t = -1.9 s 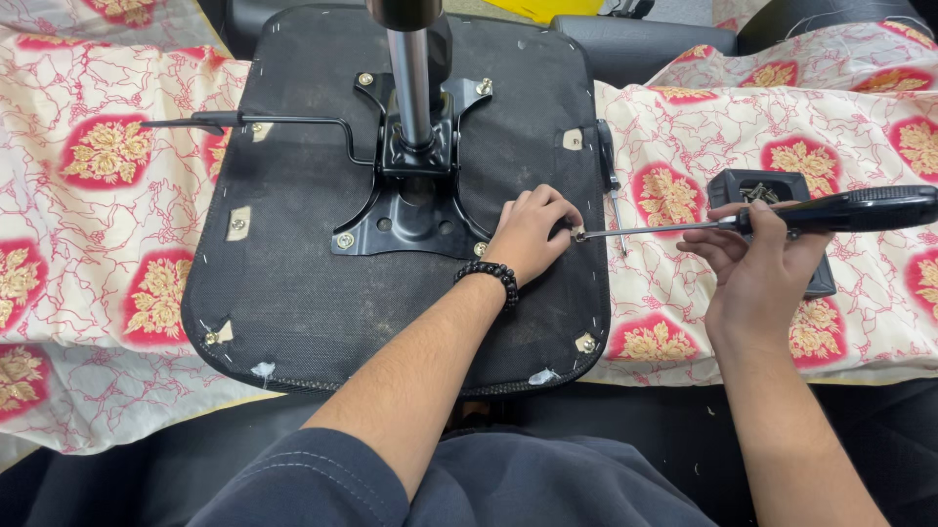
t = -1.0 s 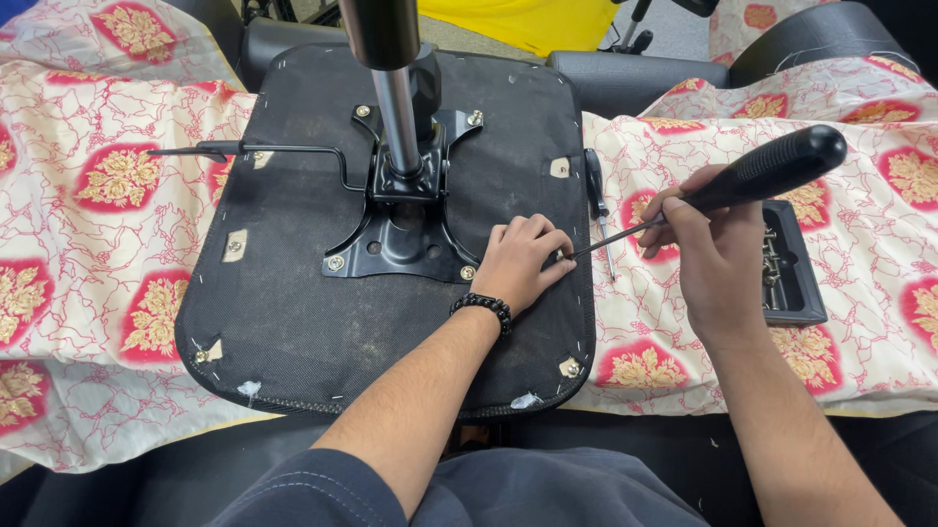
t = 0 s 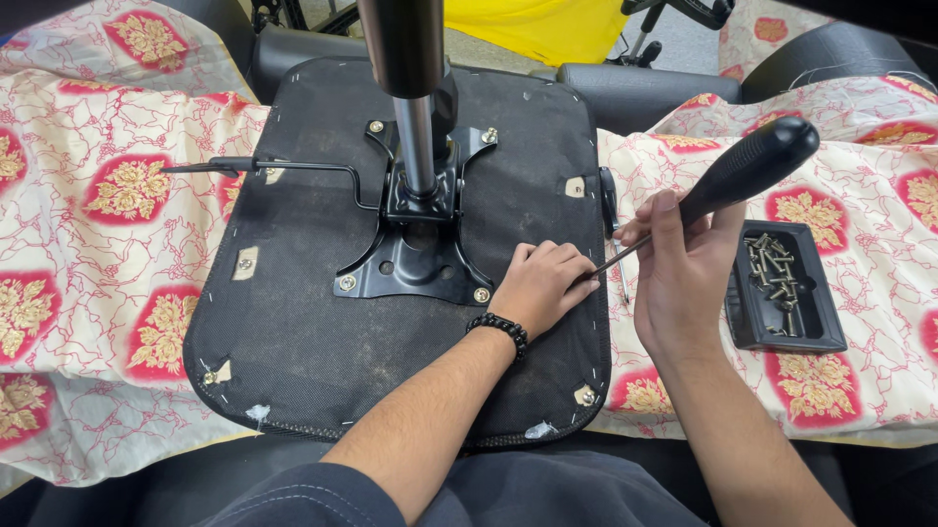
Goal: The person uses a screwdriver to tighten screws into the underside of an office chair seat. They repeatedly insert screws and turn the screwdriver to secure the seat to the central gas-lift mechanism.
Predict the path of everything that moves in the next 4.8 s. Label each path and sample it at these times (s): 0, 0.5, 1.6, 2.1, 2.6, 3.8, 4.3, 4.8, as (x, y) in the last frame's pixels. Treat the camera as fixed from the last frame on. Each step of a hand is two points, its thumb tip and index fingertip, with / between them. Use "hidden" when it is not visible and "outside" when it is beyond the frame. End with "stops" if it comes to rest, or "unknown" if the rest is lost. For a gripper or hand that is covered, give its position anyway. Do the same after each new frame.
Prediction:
long black-handled screwdriver: (695, 205) (679, 210) (680, 197) (680, 193) (681, 188) (673, 173) (663, 259) (624, 256)
left hand: (595, 287)/(587, 275) (593, 289)/(592, 277) (582, 293)/(584, 279) (583, 288)/(581, 277) (584, 292)/(583, 279) (583, 291)/(597, 260) (584, 289)/(596, 257) (580, 279)/(591, 255)
right hand: (666, 192)/(687, 182) (653, 209)/(655, 206) (689, 208)/(684, 183) (722, 186)/(653, 201) (722, 186)/(658, 183) (708, 158)/(646, 176) (645, 240)/(655, 235) (596, 298)/(603, 289)

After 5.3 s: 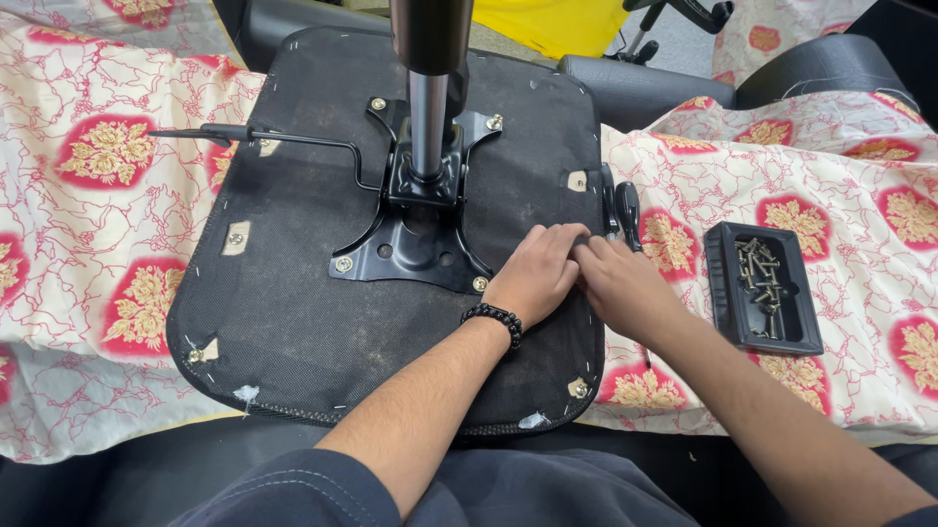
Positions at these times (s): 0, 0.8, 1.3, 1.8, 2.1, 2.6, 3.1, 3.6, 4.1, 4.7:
left hand: (572, 261)/(584, 231) (571, 261)/(582, 230) (571, 261)/(582, 233) (574, 261)/(584, 236) (574, 260)/(583, 238) (576, 261)/(585, 240) (582, 269)/(590, 253) (571, 265)/(587, 242) (574, 257)/(587, 230) (571, 254)/(584, 225)

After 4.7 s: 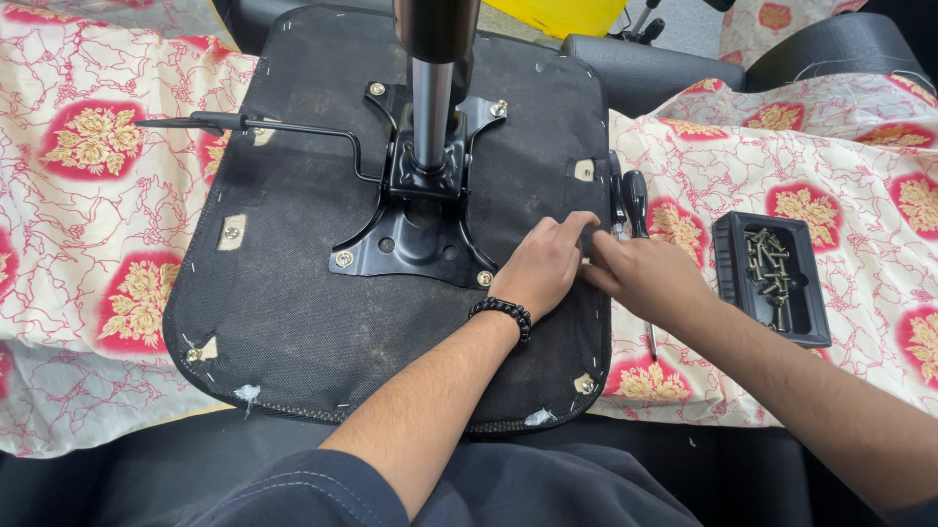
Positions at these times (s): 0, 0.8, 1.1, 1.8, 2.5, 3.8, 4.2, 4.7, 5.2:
left hand: (578, 250)/(592, 220) (571, 246)/(588, 220) (575, 247)/(588, 224) (576, 247)/(591, 224) (577, 251)/(591, 225) (579, 295)/(584, 244) (594, 270)/(584, 262) (583, 267)/(583, 210) (580, 270)/(579, 214)
right hand: (590, 274)/(606, 258) (589, 285)/(590, 254) (588, 282)/(596, 264) (587, 283)/(607, 265) (586, 283)/(605, 260) (596, 286)/(599, 264) (606, 270)/(610, 257) (600, 276)/(596, 248) (592, 266)/(599, 237)

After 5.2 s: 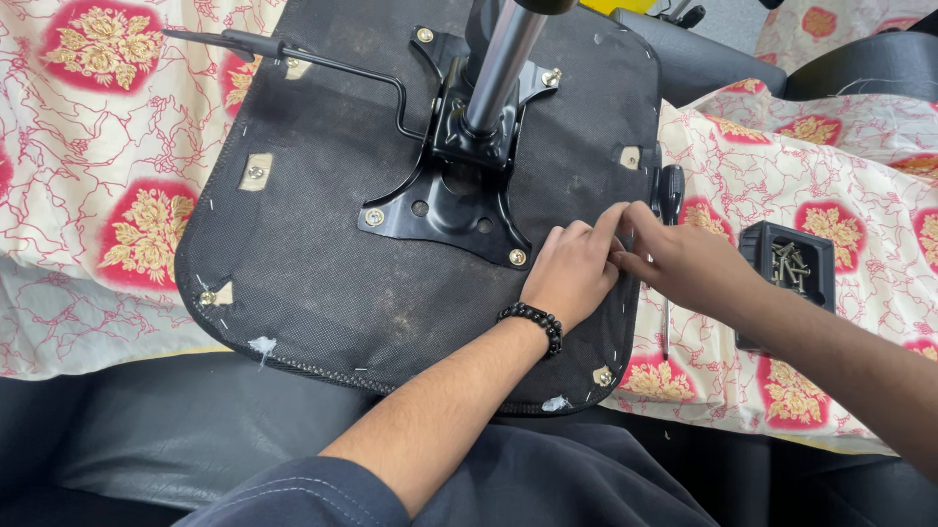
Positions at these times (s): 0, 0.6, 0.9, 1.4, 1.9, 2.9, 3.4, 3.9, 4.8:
left hand: (611, 262)/(621, 204) (614, 253)/(627, 207) (614, 252)/(628, 205) (618, 256)/(630, 210) (618, 256)/(632, 210) (620, 264)/(640, 213) (620, 274)/(643, 214) (623, 266)/(639, 216) (632, 270)/(658, 210)
right hand: (624, 260)/(636, 231) (628, 262)/(639, 235) (633, 270)/(641, 243) (629, 265)/(640, 245) (629, 270)/(638, 246) (626, 271)/(636, 245) (629, 277)/(636, 249) (627, 261)/(641, 248) (635, 257)/(651, 258)

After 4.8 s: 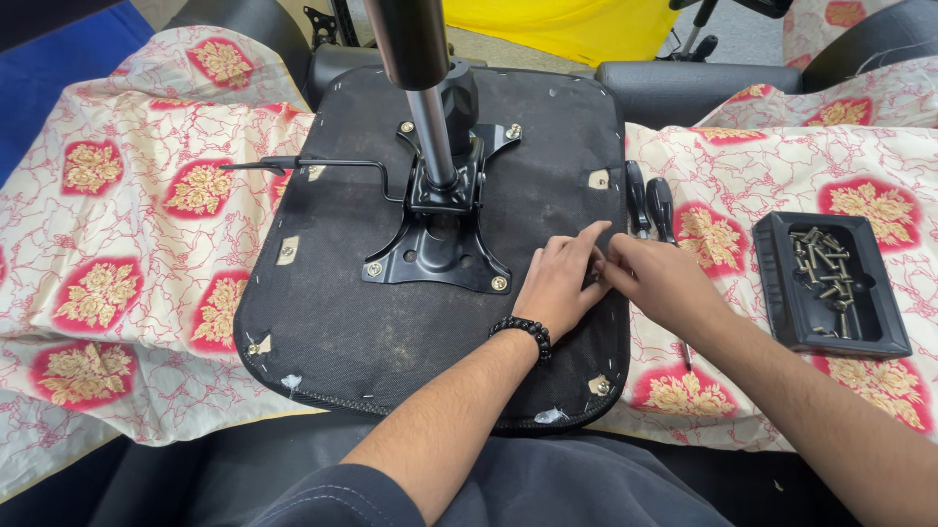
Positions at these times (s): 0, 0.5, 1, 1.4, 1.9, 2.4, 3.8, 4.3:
brass screw: (598, 265) (606, 267) (614, 268) (621, 270) (632, 273) (625, 277) (834, 292) hidden
left hand: (604, 282)/(607, 224) (604, 279)/(608, 223) (605, 277)/(608, 225) (619, 271)/(606, 261) (622, 261)/(598, 264) (611, 274)/(605, 262) (591, 391)/(616, 362) (594, 389)/(600, 373)
right hand: (603, 269)/(622, 268) (606, 270)/(621, 261) (608, 262)/(619, 250) (628, 289)/(622, 274) (605, 283)/(614, 267) (600, 282)/(611, 274) (817, 299)/(833, 297) (708, 320)/(712, 314)

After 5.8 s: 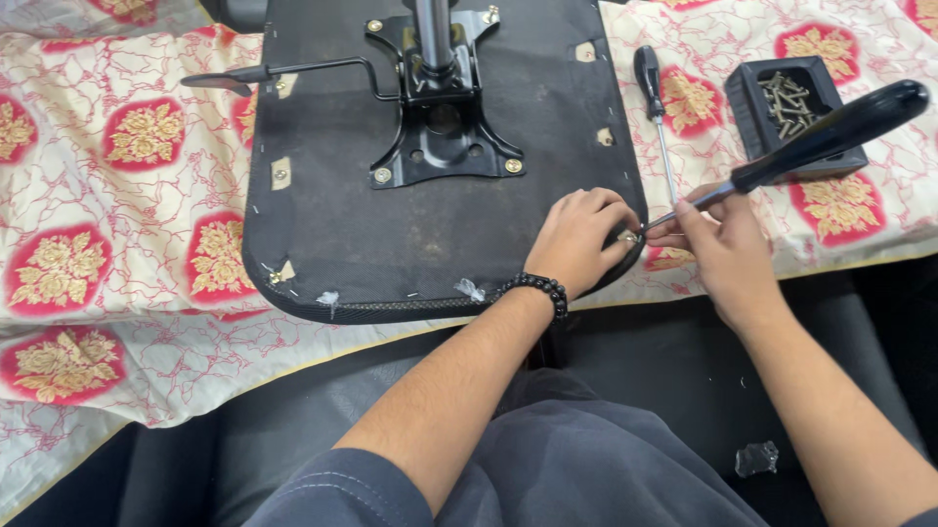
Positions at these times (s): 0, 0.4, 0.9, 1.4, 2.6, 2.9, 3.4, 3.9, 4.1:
shorter black-handled screwdriver: (755, 174) (728, 178) (704, 185) (718, 161) (732, 153) (721, 152) (704, 149) (697, 112) (691, 119)
brass screw: (629, 237) (637, 235) (652, 231) (663, 228) (663, 229) (664, 229) (664, 229) (654, 226) (654, 226)
left hand: (629, 243)/(630, 227) (641, 241)/(640, 229) (661, 240)/(658, 218) (668, 239)/(661, 222) (661, 240)/(655, 216) (658, 241)/(651, 214) (658, 242)/(653, 213) (655, 236)/(648, 222) (657, 236)/(643, 224)
right hand: (683, 204)/(686, 198) (670, 220)/(670, 212) (672, 218)/(672, 203) (737, 174)/(701, 159) (764, 147)/(716, 153) (755, 132)/(710, 144) (735, 120)/(676, 156) (690, 114)/(692, 105) (691, 135)/(699, 114)

